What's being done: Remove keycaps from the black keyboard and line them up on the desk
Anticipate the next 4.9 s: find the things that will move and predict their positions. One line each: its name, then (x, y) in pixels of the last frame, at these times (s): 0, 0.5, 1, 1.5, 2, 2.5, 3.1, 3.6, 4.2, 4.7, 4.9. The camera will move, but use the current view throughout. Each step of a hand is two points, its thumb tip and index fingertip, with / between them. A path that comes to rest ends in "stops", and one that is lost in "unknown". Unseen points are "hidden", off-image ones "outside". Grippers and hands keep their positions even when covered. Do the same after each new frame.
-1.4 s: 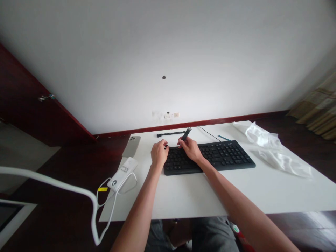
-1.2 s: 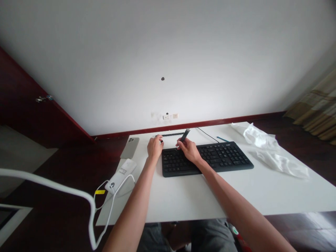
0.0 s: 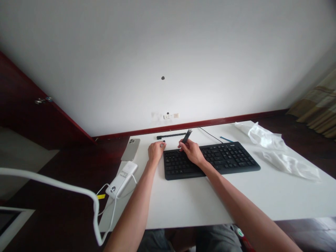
black keycap puller tool: (186, 137) (186, 138) (185, 137) (185, 138) (185, 138) (186, 138) (186, 139) (187, 140) (184, 141) (181, 143) (180, 143)
left hand: (165, 144)/(165, 144) (163, 144)/(164, 142) (162, 143)/(163, 141) (162, 143)/(163, 141) (162, 143)/(163, 141) (161, 144)/(164, 141) (172, 152)/(176, 154) stops
right hand: (180, 143)/(180, 144) (180, 143)/(180, 144) (180, 144)/(180, 144) (179, 143)/(179, 144) (180, 143)/(180, 144) (180, 142)/(180, 144) (180, 144)/(180, 146) (181, 144)/(181, 144) (178, 148)/(178, 148) (176, 151)/(176, 151) (176, 152)/(176, 151)

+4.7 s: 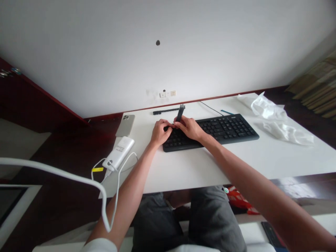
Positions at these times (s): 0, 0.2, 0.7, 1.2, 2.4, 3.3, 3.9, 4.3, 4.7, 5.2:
black keycap puller tool: (180, 114) (179, 114) (184, 113) (186, 116) (191, 114) stops
black keycap: hidden hidden (178, 127) (178, 127) (161, 121) (164, 117) (165, 116) (164, 115) stops
left hand: (169, 127)/(173, 128) (171, 127)/(173, 128) (176, 129)/(174, 127) (176, 129)/(175, 128) (162, 121)/(161, 122) (162, 113)/(162, 115) (168, 118)/(164, 119) (167, 118)/(164, 118) (164, 117)/(164, 118) (164, 117)/(164, 116)
right hand: (175, 123)/(174, 123) (174, 124)/(175, 124) (179, 125)/(176, 122) (180, 127)/(178, 124) (182, 121)/(181, 120) stops

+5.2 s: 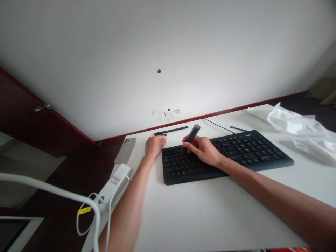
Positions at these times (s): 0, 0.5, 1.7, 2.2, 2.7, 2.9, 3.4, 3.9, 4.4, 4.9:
left hand: (165, 139)/(166, 137) (165, 138)/(166, 137) (164, 139)/(166, 136) (163, 138)/(165, 136) (163, 138)/(165, 136) (162, 137)/(165, 136) (175, 144)/(179, 149) (176, 151)/(181, 152) stops

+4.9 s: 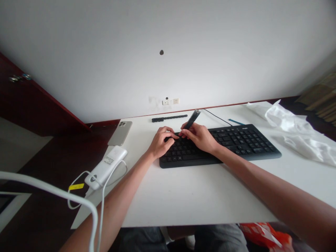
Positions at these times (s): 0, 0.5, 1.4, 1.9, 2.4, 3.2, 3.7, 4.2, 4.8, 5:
black keycap puller tool: (191, 121) (186, 123) (181, 123) (172, 125) (189, 122) (190, 123) (190, 124) (192, 126) (182, 123) (183, 124)
left hand: (173, 138)/(179, 140) (173, 137)/(177, 139) (174, 137)/(177, 141) (178, 139)/(177, 139) (180, 139)/(179, 137) (179, 138)/(179, 138) (178, 139)/(179, 137) (175, 138)/(179, 137) (175, 138)/(177, 140) (177, 140)/(177, 139)
right hand: (182, 131)/(182, 130) (181, 133)/(179, 132) (177, 132)/(177, 134) (174, 134)/(176, 136) (181, 132)/(181, 134) (182, 131)/(181, 133) (182, 133)/(180, 136) (182, 135)/(179, 135) (178, 133)/(176, 134) (178, 134)/(177, 135)

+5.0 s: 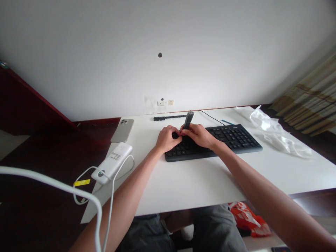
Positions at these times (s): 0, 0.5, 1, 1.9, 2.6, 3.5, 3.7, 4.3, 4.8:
black keycap puller tool: (187, 122) (194, 122) (196, 122) (205, 116) (202, 117) stops
black keycap: hidden (184, 134) (184, 134) (182, 135) (164, 127) (167, 118) stops
left hand: (180, 137)/(180, 136) (182, 136)/(182, 135) (182, 137)/(182, 134) (182, 136)/(182, 134) (163, 128)/(163, 127) (167, 120)/(167, 118) stops
right hand: (183, 130)/(181, 132) (187, 131)/(183, 133) (189, 131)/(185, 132) (195, 121)/(193, 122) (194, 123)/(192, 124) stops

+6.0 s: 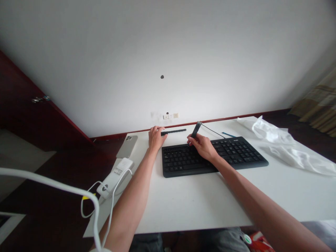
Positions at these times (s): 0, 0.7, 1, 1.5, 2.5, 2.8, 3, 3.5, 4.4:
black keycap puller tool: (195, 132) (196, 131) (198, 130) (197, 130) (202, 129) (203, 129) (201, 129) (198, 131) (198, 131)
left hand: (166, 135)/(165, 130) (165, 131)/(165, 130) (163, 132)/(166, 134) (177, 146)/(178, 146) (180, 151)/(184, 149) (181, 152)/(185, 150) stops

